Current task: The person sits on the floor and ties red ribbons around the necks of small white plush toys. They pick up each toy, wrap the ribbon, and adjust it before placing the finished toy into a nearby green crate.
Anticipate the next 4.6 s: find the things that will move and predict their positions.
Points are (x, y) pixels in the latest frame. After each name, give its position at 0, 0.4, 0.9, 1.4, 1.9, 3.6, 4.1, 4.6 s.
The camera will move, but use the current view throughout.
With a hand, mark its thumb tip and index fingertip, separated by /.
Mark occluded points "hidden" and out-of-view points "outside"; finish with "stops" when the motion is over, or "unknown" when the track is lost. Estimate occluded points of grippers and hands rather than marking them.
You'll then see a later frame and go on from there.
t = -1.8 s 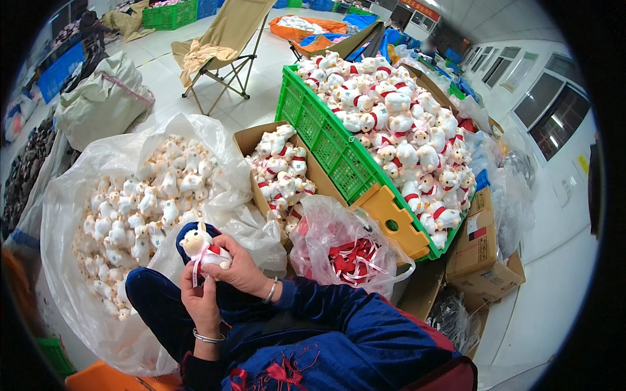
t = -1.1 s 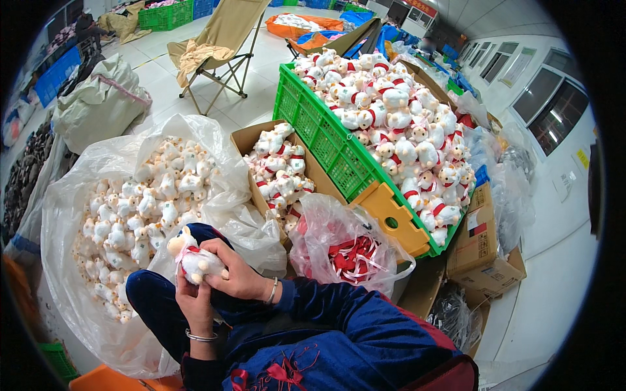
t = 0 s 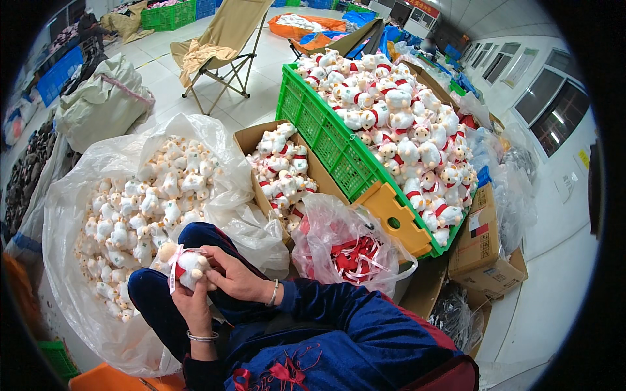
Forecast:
white plush toy with red ribbon: (186, 265) (200, 258) (200, 272) (195, 269) (195, 269) (194, 262) stops
left hand: (199, 273)/(182, 259) (202, 281)/(195, 270) (197, 286)/(191, 280) (190, 282)/(185, 279) (191, 281)/(190, 280) (196, 278)/(181, 265) (200, 282)/(184, 266) (200, 282)/(186, 269)
right hand: (205, 277)/(196, 250) (204, 271)/(203, 251) (203, 279)/(197, 265) (198, 276)/(192, 262) (198, 276)/(196, 258) (204, 276)/(195, 249) (209, 277)/(193, 257) (207, 278)/(196, 252)

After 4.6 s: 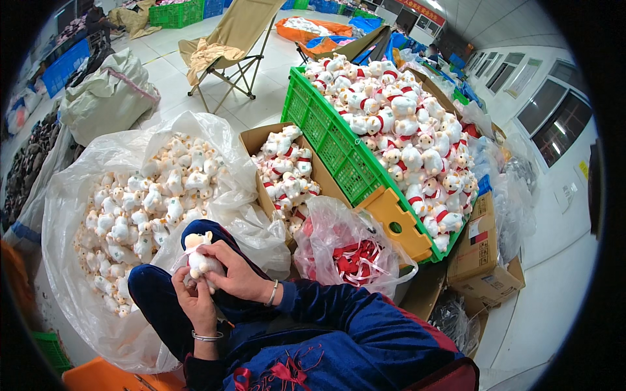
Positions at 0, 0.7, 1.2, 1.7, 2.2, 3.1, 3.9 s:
small white plush toy: hidden hidden hidden (145, 220) (154, 224) (186, 287) (188, 280)
small white plush toy: hidden hidden hidden hidden (163, 237) (218, 326) (218, 326)
left hand: (203, 278)/(189, 265) (199, 280)/(194, 270) (134, 277)/(135, 273) (172, 234)/(153, 223) (162, 229)/(154, 224) (203, 321)/(190, 309) (172, 289)/(169, 293)
right hand: (211, 275)/(201, 248) (300, 227)/(300, 215) (253, 241)/(254, 242) (240, 242)/(242, 246) (237, 243)/(240, 247) (354, 241)/(354, 241) (377, 238)/(374, 244)

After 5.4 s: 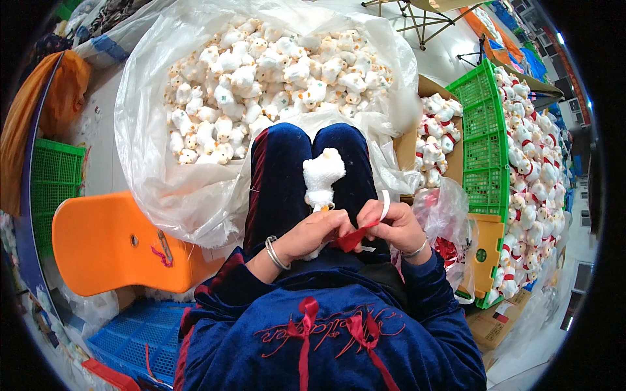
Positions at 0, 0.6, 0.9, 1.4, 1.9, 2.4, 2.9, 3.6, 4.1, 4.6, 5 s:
small white plush toy: (322, 176) (322, 176) (322, 176) (322, 176) (322, 176) (323, 179) (322, 185) (317, 181) (327, 181) (328, 179) (340, 179)
red ribbon with pale pink ties: (354, 236) (347, 212) (362, 211) (326, 194) (327, 180) (321, 180) (321, 172) (333, 186) (345, 175) (327, 188) (320, 187)
left hand: (345, 218)/(352, 230) (334, 203)/(350, 212) (336, 204)/(343, 197) (335, 201)/(343, 194) (311, 185)/(308, 180) (313, 179)/(305, 180) (299, 183)/(308, 168) (316, 191)/(309, 170) (322, 187)/(319, 172) (316, 177)/(320, 166) (329, 182)/(332, 167)
right hand: (369, 228)/(365, 231) (372, 216)/(374, 223) (374, 210)/(368, 209) (366, 176)/(355, 173) (340, 184)/(340, 185) (331, 186)/(327, 188) (333, 179)/(320, 188) (337, 182)/(336, 189) (339, 182)/(339, 177) (343, 196)/(339, 190) (333, 194)/(330, 165)

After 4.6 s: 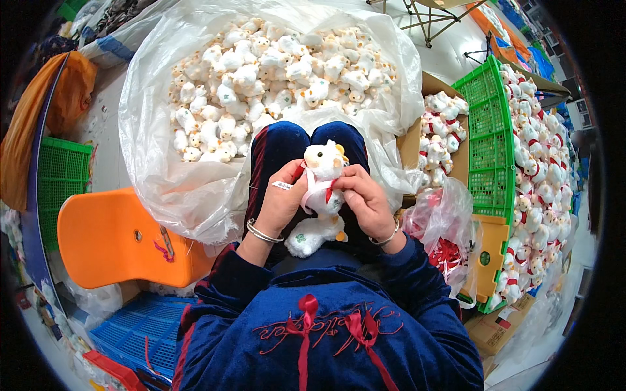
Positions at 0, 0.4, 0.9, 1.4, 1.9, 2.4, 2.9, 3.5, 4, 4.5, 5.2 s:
small white plush toy: (324, 177) (334, 179) (344, 169) (327, 218) (323, 279) (324, 277) (326, 275) (328, 275) stops
red ribbon with pale pink ties: (324, 187) (316, 185) (345, 179) (343, 192) (345, 277) (351, 274) (351, 276) (344, 273) (332, 260) (332, 253) (338, 254)
left hand: (313, 175)/(318, 164) (324, 180)/(329, 165) (332, 181)/(329, 171) (313, 225)/(308, 220) (306, 301)/(310, 295) (315, 287)/(315, 280) (321, 272)/(325, 268) (323, 268)/(323, 266) (324, 273)/(328, 266) (329, 259)/(321, 259) (336, 261)/(336, 258)
right hand: (339, 194)/(335, 188) (329, 193)/(327, 163) (330, 180)/(341, 153) (349, 214)/(343, 175) (347, 284)/(333, 268) (353, 285)/(350, 278) (353, 290)/(351, 281) (352, 288)/(349, 281) (334, 255)/(338, 255) (338, 262)/(336, 254) (342, 255)/(344, 251)

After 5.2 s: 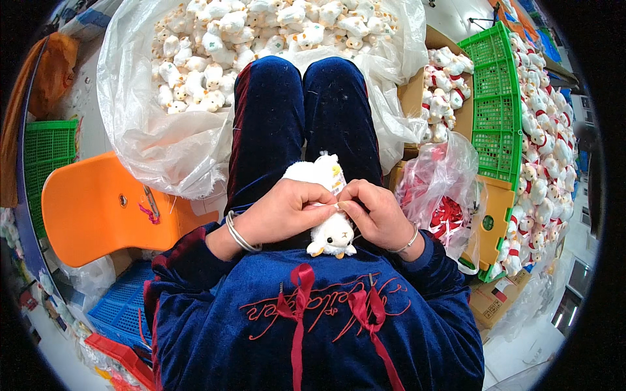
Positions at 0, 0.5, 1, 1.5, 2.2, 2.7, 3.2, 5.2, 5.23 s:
red ribbon with pale pink ties: (336, 204) (337, 205) (340, 203) (349, 210) (346, 210) (345, 216) (350, 214) (336, 214) (337, 213)
right hand: (341, 206)/(343, 201) (337, 217)/(344, 207) (348, 213)/(348, 204) (361, 217)/(368, 210) (352, 228)/(356, 220) (352, 216)/(353, 227) (362, 217)/(365, 225) (347, 225)/(346, 219) (346, 224)/(343, 219)

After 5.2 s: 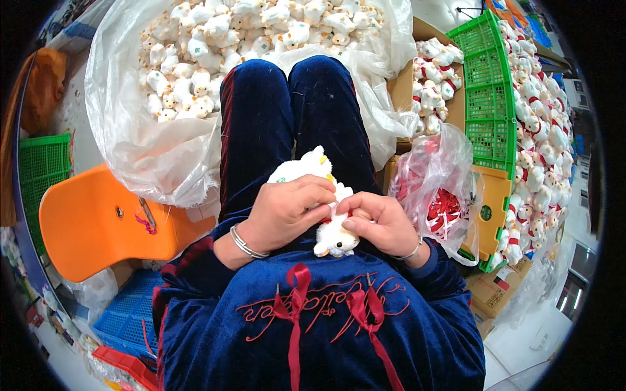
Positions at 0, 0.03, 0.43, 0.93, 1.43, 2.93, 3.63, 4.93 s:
red ribbon with pale pink ties: (330, 215) (330, 214) (328, 218) (343, 212) (350, 211) (346, 213) (341, 209) (338, 208)
left hand: (329, 208)/(329, 199) (331, 208)/(332, 200) (320, 197)/(331, 178) (334, 216)/(340, 205) (338, 217)/(341, 210) (345, 211)/(340, 210) stops
right hand: (342, 225)/(340, 219) (340, 224)/(337, 219) (341, 221)/(342, 220) (342, 221)/(343, 219) (355, 202)/(351, 208) (367, 216)/(367, 224) (354, 216)/(350, 199) (349, 213)/(350, 206)

